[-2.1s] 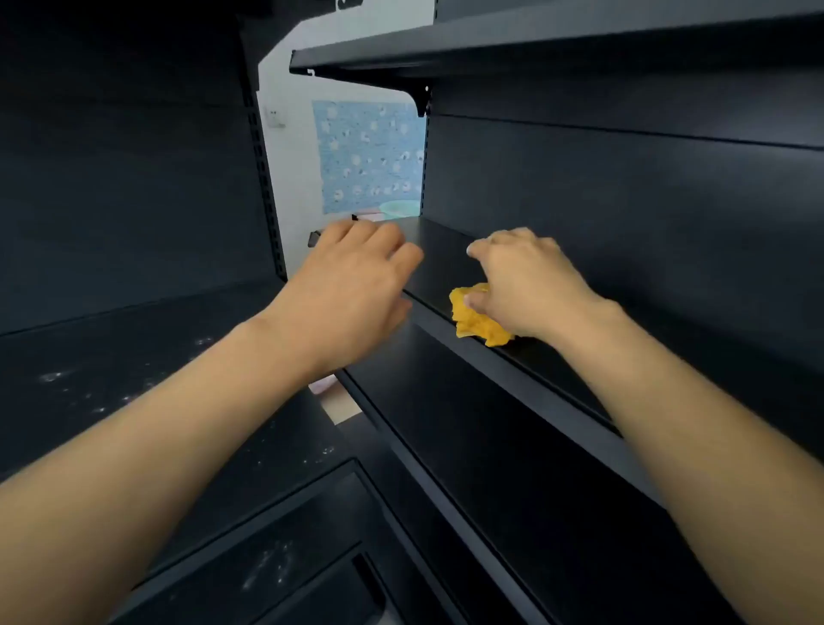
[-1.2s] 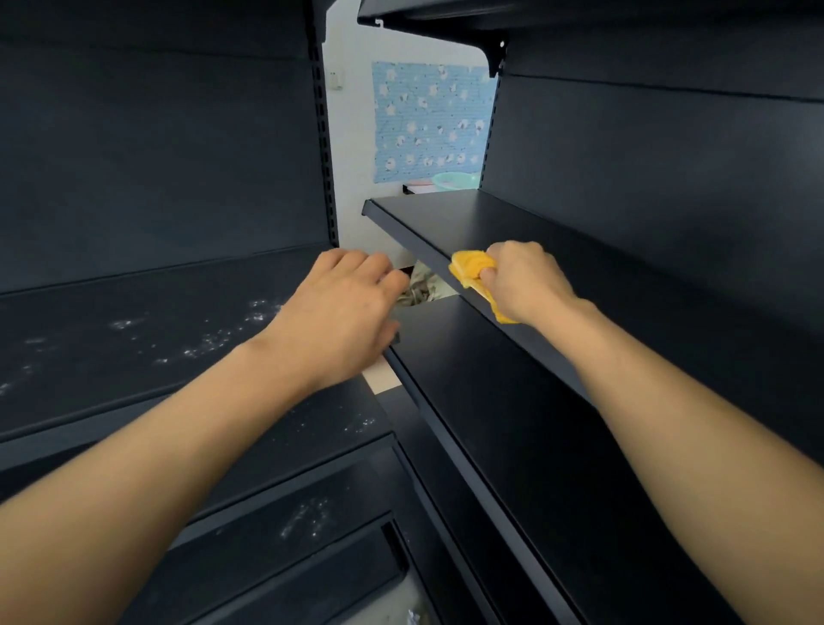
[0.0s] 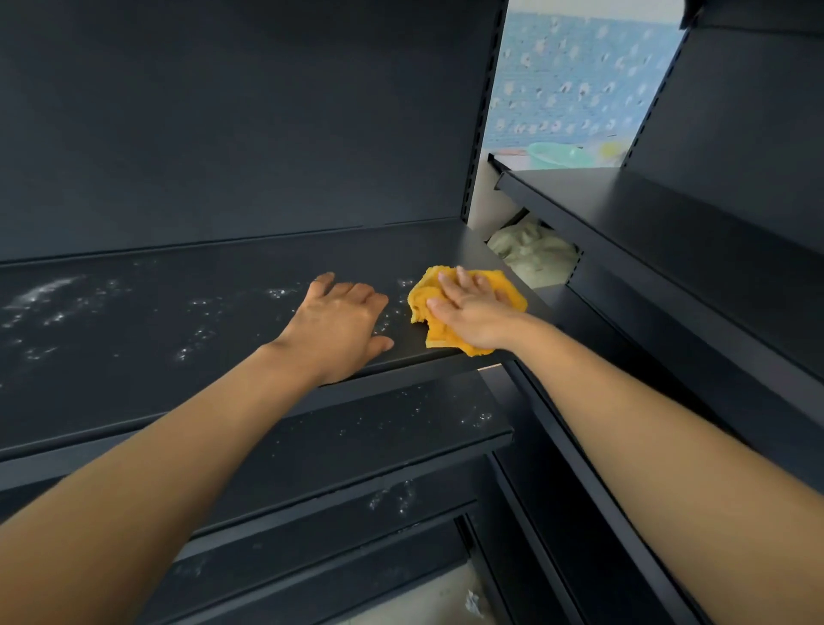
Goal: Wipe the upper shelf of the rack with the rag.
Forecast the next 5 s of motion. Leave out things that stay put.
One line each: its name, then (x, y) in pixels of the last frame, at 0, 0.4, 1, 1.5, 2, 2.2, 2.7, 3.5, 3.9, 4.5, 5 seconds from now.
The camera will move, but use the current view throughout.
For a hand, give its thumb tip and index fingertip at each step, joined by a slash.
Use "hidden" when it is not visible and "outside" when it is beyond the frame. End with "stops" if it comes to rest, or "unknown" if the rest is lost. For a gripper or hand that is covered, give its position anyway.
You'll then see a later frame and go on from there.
yellow rag: (463, 307) (432, 297) (382, 293) (354, 302) (387, 303) (302, 316) (308, 312) (216, 328) (340, 293) (284, 270) (176, 288)
left hand: (393, 335)/(383, 293) (386, 334)/(366, 290) (374, 339)/(326, 297) (337, 349)/(295, 301) (322, 352)/(284, 292) (275, 368)/(237, 316) (242, 374)/(209, 316) (193, 386)/(166, 332) (195, 371)/(167, 310) (204, 324)/(170, 277) (120, 345)/(86, 289)
right hand: (431, 297)/(441, 271) (422, 303)/(406, 276) (370, 295)/(355, 269) (336, 294)/(337, 280) (352, 298)/(368, 278) (270, 313)/(282, 290) (263, 313)/(283, 282) (185, 329)/(202, 298) (317, 288)/(329, 266) (270, 265)/(269, 251) (141, 289)/(149, 272)

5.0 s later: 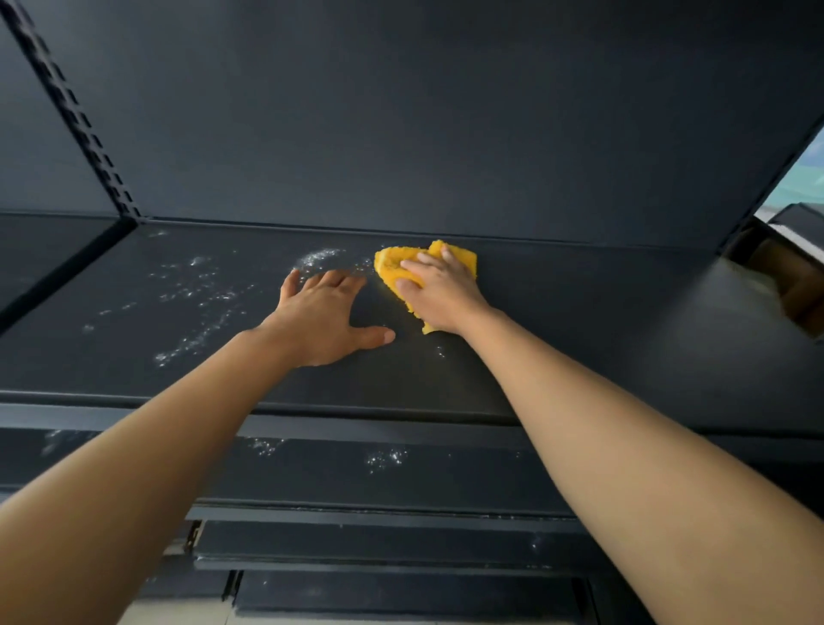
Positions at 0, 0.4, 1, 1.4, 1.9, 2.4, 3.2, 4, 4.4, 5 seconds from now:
yellow rag: (425, 280) (429, 305) (335, 315) (416, 321) (374, 320) (366, 286) (311, 261) (279, 298) (352, 312) (237, 319)
left hand: (395, 330)/(365, 268) (372, 347)/(353, 286) (290, 365)/(283, 296) (292, 367)/(286, 308) (292, 368)/(288, 313) (268, 323)/(254, 268) (286, 334)/(273, 284) (188, 348)/(197, 289) (189, 348)/(197, 294) (141, 348)/(156, 284)
right hand: (403, 276)/(402, 258) (414, 299)/(412, 277) (303, 314)/(319, 285) (392, 315)/(412, 289) (350, 311)/(372, 286) (350, 271)/(364, 258) (293, 258)/(291, 243) (249, 291)/(270, 269) (330, 303)/(354, 281) (203, 308)/(239, 287)

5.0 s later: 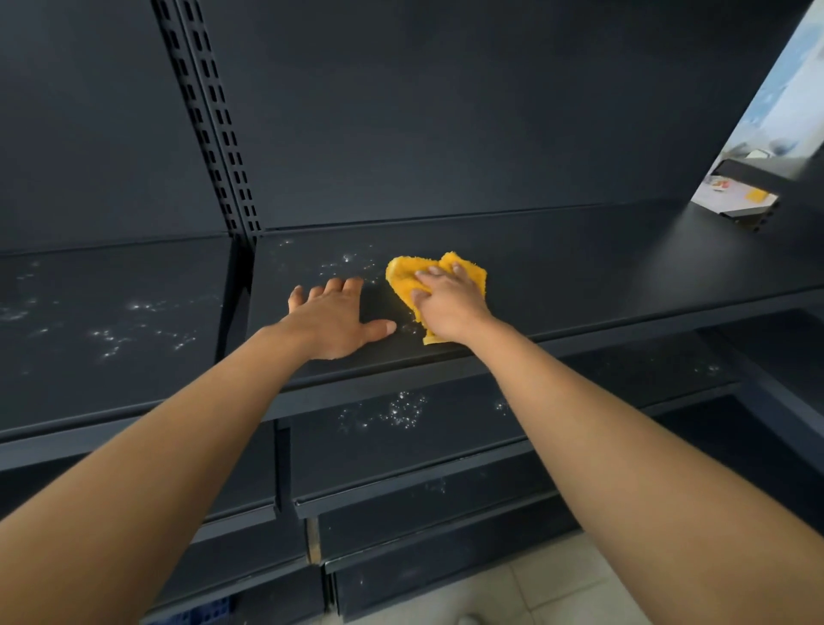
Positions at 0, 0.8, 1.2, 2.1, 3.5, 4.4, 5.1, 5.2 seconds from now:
yellow rag: (435, 291) (440, 292) (451, 262) (377, 266) (366, 281) (289, 265) (335, 317) (333, 318)
left hand: (394, 323)/(358, 275) (384, 331)/(351, 291) (381, 320)/(343, 275) (376, 321)/(343, 273) (298, 345)/(277, 287) (283, 325)/(254, 274) (248, 369)/(232, 303) (231, 377)/(218, 311)
right hand: (415, 286)/(418, 267) (422, 285)/(429, 261) (427, 255)/(437, 233) (371, 264)/(356, 252) (343, 274)/(355, 253) (278, 269)/(263, 254) (318, 313)/(316, 291) (308, 315)/(317, 291)

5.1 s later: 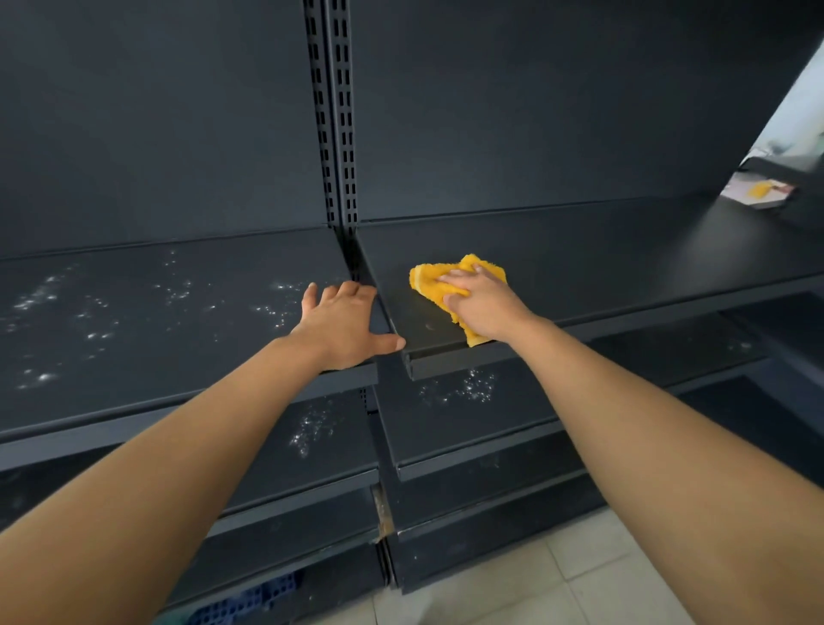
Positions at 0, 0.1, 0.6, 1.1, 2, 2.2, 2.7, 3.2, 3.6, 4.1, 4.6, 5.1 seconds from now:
yellow rag: (458, 294) (457, 295) (371, 307) (284, 310) (259, 272) (247, 292) (308, 311) (177, 324) (240, 323) (98, 346) (235, 291) (160, 272)
left hand: (405, 336)/(374, 282) (394, 342)/(364, 289) (332, 352)/(302, 301) (239, 358)/(212, 314) (223, 353)/(194, 304) (221, 353)/(189, 305) (153, 365)/(127, 310) (85, 376)/(68, 325) (61, 386)/(45, 333) (8, 399)/outside (92, 351)/(78, 297) (110, 323)/(87, 273)
right hand: (448, 290)/(435, 273) (441, 292)/(437, 273) (357, 298)/(355, 271) (261, 307)/(269, 284) (234, 271)/(232, 255) (223, 290)/(219, 274) (276, 310)/(291, 283) (146, 329)/(166, 294) (196, 323)/(224, 291) (55, 349)/(92, 306) (201, 290)/(229, 259) (141, 272)/(141, 257)

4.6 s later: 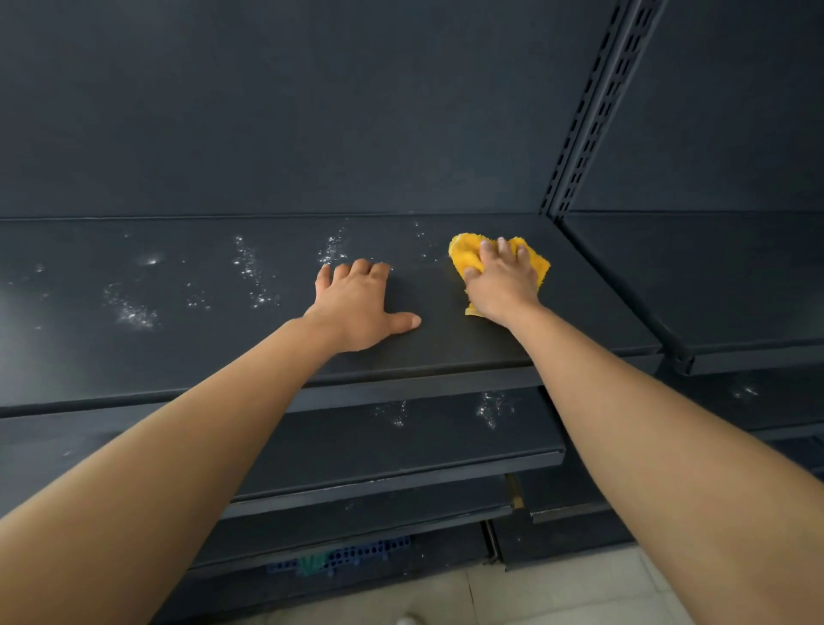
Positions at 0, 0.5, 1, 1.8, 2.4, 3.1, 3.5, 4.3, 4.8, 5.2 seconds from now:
yellow rag: (497, 269) (422, 244) (431, 226) (379, 300) (319, 300) (375, 237) (303, 248) (321, 305) (345, 299) (305, 265)
left hand: (419, 311)/(387, 261) (411, 287)/(378, 239) (396, 282)/(359, 237) (342, 342)/(314, 280) (255, 351)/(234, 294) (297, 304)/(278, 254) (279, 295)/(259, 249) (199, 359)/(172, 308) (190, 352)/(167, 315) (202, 324)/(180, 277)
right hand: (473, 265)/(487, 238) (414, 242)/(401, 227) (412, 228)/(404, 212) (369, 302)/(351, 280) (286, 300)/(298, 269) (350, 239)/(353, 217) (293, 251)/(276, 236) (296, 313)/(297, 279) (316, 299)/(338, 266) (277, 267)/(287, 232)

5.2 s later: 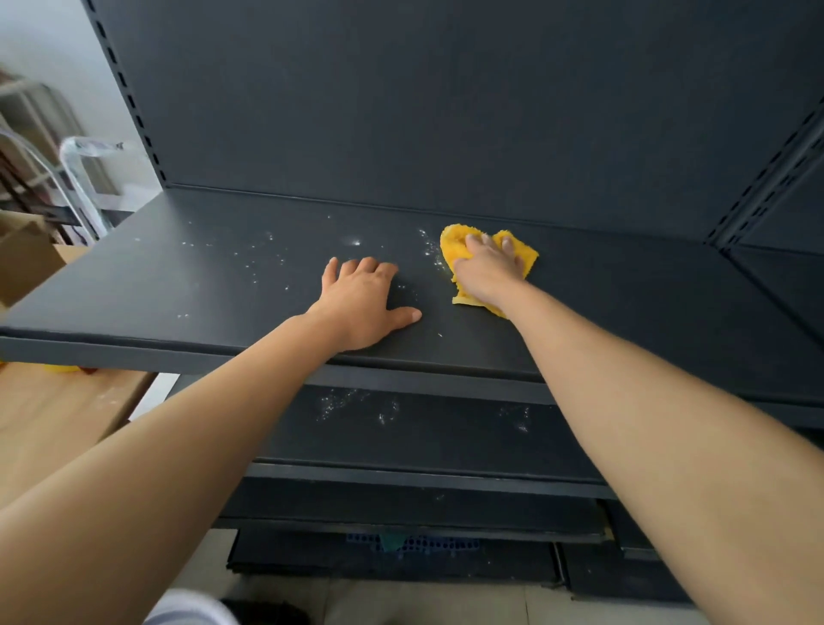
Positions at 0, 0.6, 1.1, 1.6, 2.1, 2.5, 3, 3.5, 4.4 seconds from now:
yellow rag: (488, 265) (434, 235) (423, 281) (434, 302) (369, 296) (318, 288) (321, 288) (186, 287) (329, 268)
left hand: (421, 307)/(395, 262) (405, 295)/(380, 257) (406, 316)/(383, 276) (359, 339)/(340, 291) (405, 308)/(391, 259) (341, 299)/(346, 273) (336, 294)/(345, 269) (207, 294)/(214, 272) (236, 273)/(224, 253)
right hand: (467, 264)/(472, 232) (422, 236)/(407, 218) (417, 287)/(391, 264) (404, 299)/(408, 283) (437, 274)/(447, 262) (403, 282)/(417, 254) (396, 272)/(407, 257) (333, 286)/(351, 262) (323, 258)/(319, 235)

